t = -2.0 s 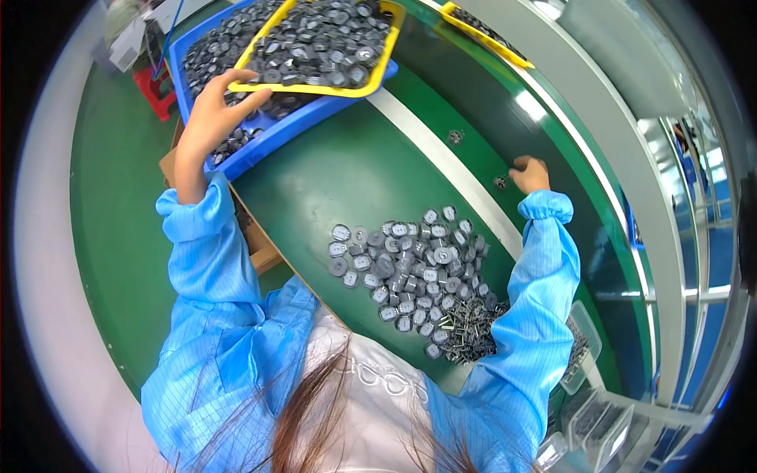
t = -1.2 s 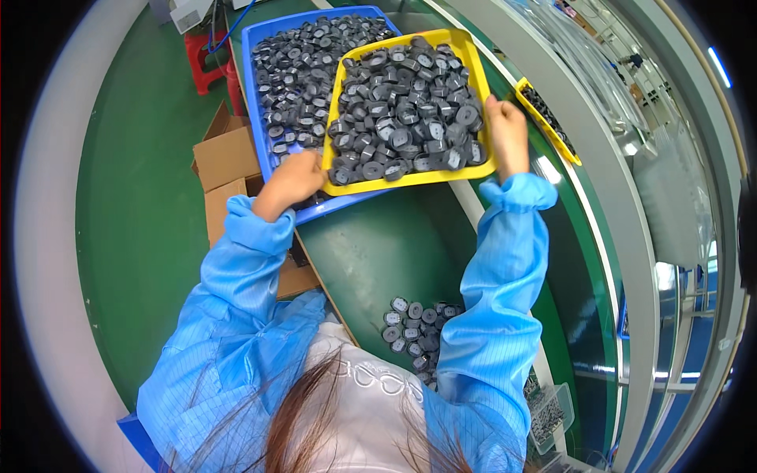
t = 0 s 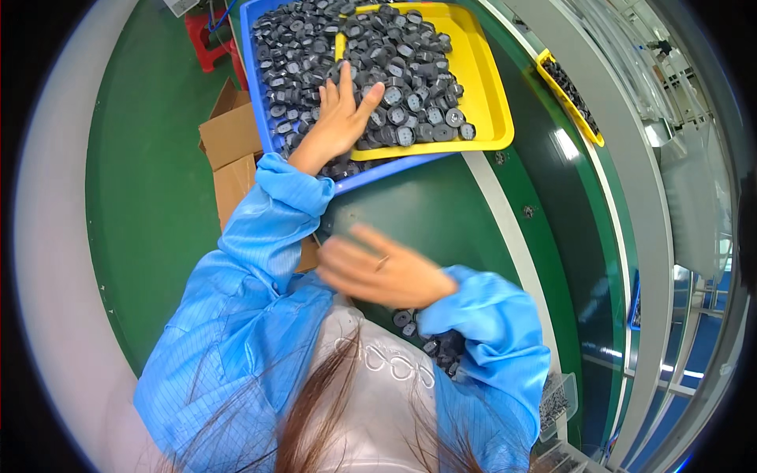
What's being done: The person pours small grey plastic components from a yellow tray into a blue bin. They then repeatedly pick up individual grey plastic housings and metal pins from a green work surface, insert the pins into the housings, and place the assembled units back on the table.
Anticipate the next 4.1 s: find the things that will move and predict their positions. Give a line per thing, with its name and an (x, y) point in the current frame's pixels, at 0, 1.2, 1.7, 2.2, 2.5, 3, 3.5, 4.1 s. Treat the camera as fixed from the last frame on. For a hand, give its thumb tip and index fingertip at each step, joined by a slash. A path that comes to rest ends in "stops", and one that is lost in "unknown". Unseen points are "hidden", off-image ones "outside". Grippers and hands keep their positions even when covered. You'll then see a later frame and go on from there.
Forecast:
yellow plastic tray: (423, 80) (423, 86) (429, 76) (427, 74) (426, 81) (437, 80) (451, 86) (441, 93)
left hand: (379, 87)/(336, 66) (401, 141)/(354, 64) (388, 168)/(377, 73) (387, 170)/(336, 63) (380, 128)/(342, 51) (421, 79)/(424, 67) (386, 50)/(381, 29) (384, 68)/(371, 37)
right hand: (357, 287)/(322, 272) (516, 116)/(531, 130) (503, 94)/(510, 94) (495, 64)/(496, 58) (505, 83)/(510, 76) (510, 110)/(513, 105) (537, 103)/(548, 104) (337, 286)/(312, 265)

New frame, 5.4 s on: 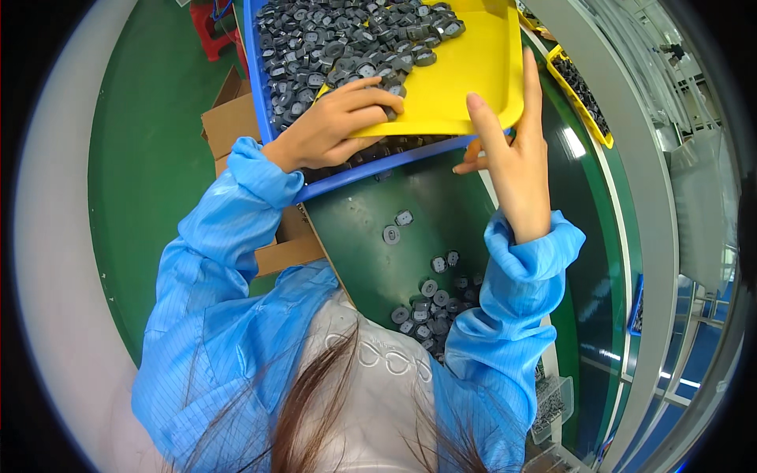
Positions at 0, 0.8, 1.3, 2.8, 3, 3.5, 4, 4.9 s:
yellow plastic tray: (432, 66) (420, 102) (419, 99) (390, 18) (413, 23) (444, 31) (535, 52) (631, 183)
left hand: (372, 144)/(380, 126) (339, 65)/(334, 45) (342, 52)/(353, 38) (284, 36)/(311, 33) (284, 32)/(312, 28) (298, 35)/(317, 29) (298, 37)/(314, 29) (367, 77)/(368, 32)
right hand: (464, 100)/(509, 61) (424, 178)/(483, 154) (416, 184)/(465, 124) outside outside unknown

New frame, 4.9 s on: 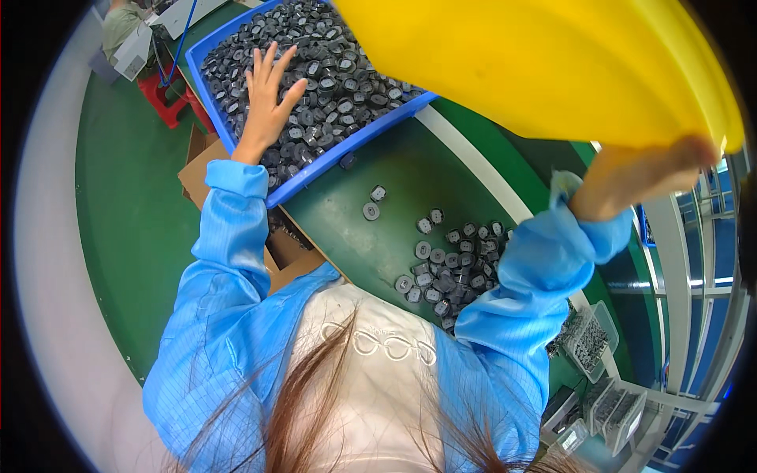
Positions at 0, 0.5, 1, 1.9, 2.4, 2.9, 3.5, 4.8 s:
yellow plastic tray: (544, 65) (536, 140) (515, 87) (458, 13) (458, 13) hidden hidden hidden
grey plastic housing: (371, 210) (371, 210) (371, 210) (371, 210) (371, 210) (371, 210) (359, 176) hidden
right hand: (694, 129)/(677, 100) (515, 158)/(572, 157) (494, 110)/(495, 94) (486, 167)/(461, 154) outside outside (455, 389)/(469, 350) (564, 310)/(567, 298)

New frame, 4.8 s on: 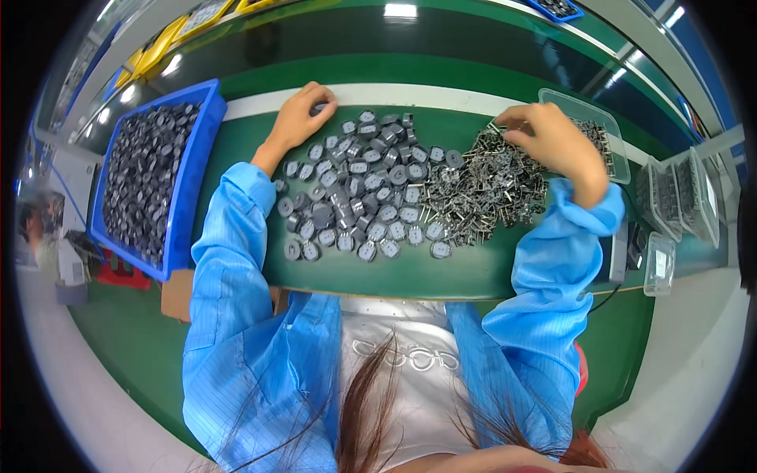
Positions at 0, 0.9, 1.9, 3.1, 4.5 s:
grey plastic housing: (318, 108) hidden (475, 109) (469, 114) (404, 76)
metal pin insert: hidden (487, 85) (473, 73) (456, 70) (404, 73)
metal pin insert: hidden hidden hidden (494, 101) (510, 126)
left hand: (332, 106)/(330, 102) (443, 135)/(448, 126) (463, 128)/(481, 109) (464, 134)/(475, 120) (405, 74)/(417, 59)
right hand: (505, 134)/(499, 120) (485, 117)/(491, 103) (494, 122)/(501, 104) (485, 120)/(486, 102) (515, 126)/(520, 122)

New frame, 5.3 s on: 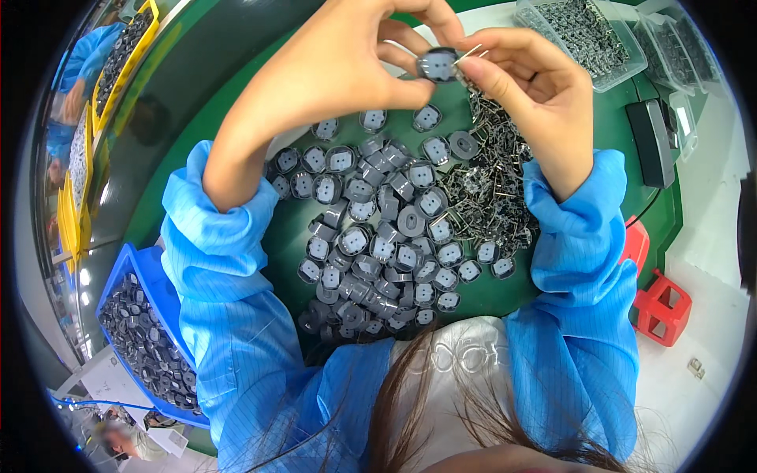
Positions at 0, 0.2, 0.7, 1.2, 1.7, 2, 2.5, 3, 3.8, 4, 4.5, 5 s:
grey plastic housing: (209, 137) (173, 183) stops
grey plastic housing: (439, 64) (452, 54) (459, 81) (454, 78) (456, 83) (461, 78) (461, 66) (390, 30) (302, 62) stops
grey plastic housing: (427, 117) (427, 117) (427, 117) (427, 117) (427, 117) (427, 117) (427, 117) (427, 117) (413, 98) (415, 85) (454, 74) (469, 77)
metal pin insert: (241, 106) (222, 124) (173, 181) stops
metal pin insert: (468, 59) (466, 66) (472, 75) (468, 72) (466, 78) (465, 77) (472, 72) (390, 32) (302, 60) stops
metal pin insert: hidden hidden hidden hidden hidden hidden hidden hidden (489, 76) (475, 77) (473, 75) (478, 71)
left hand: (416, 86)/(449, 47) (441, 87)/(464, 51) (432, 96)/(447, 63) (435, 96)/(446, 62) (437, 100)/(447, 69) (433, 78)/(445, 58) (450, 73)/(465, 50) (371, 29)/(375, 16) (418, 116)/(439, 85) (408, 98)/(417, 71) (451, 100)/(464, 69) (467, 104)/(472, 73)
right hand: (473, 69)/(463, 52) (477, 65)/(474, 46) (476, 66)/(475, 51) (477, 69)/(478, 54) (473, 70)/(474, 54) (469, 64)/(470, 23) (471, 66)/(446, 38) (482, 100)/(470, 78) (495, 70)/(467, 57) (487, 74)/(466, 72) (481, 77)/(474, 57) (477, 69)/(482, 55)

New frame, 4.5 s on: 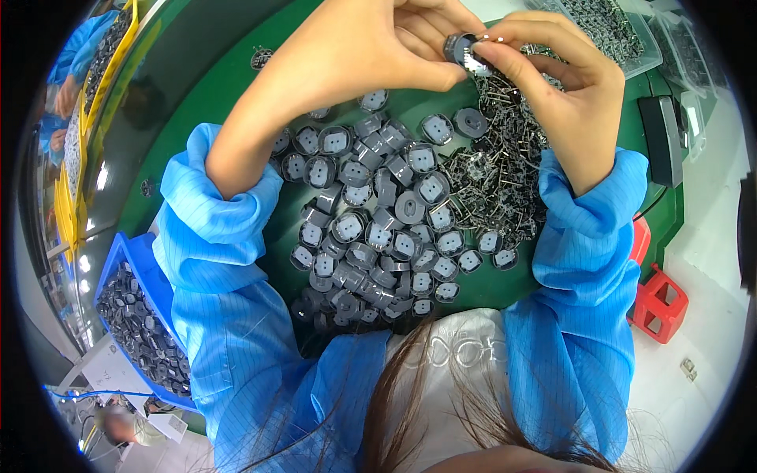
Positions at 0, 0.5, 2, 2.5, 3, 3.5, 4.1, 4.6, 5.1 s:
grey plastic housing: (461, 50) (479, 54) hidden (285, 41) stops
grey plastic housing: (373, 99) (373, 99) (373, 99) (428, 77) (464, 34) (470, 43) (476, 65) (493, 71) (481, 48)
metal pin insert: (480, 54) (486, 50) hidden (285, 39) stops
metal pin insert: hidden hidden (485, 71) (493, 54) (476, 49) (477, 51) (478, 64) (480, 72) (487, 57)
left hand: (457, 79)/(472, 47) (474, 84)/(481, 51) (313, 22)/outside (411, 84)/(427, 61) (462, 48)/(474, 30) (465, 74)/(461, 37) (471, 88)/(460, 55) (457, 69)/(461, 51) (466, 65)/(469, 35)
right hand: (490, 56)/(483, 34) (486, 47)/(492, 32) (494, 77)/(489, 64) (486, 57)/(477, 26) (482, 47)/(473, 25) (487, 45)/(488, 27) (485, 52)/(485, 34) (488, 54)/(478, 27) (471, 59)/(453, 28)

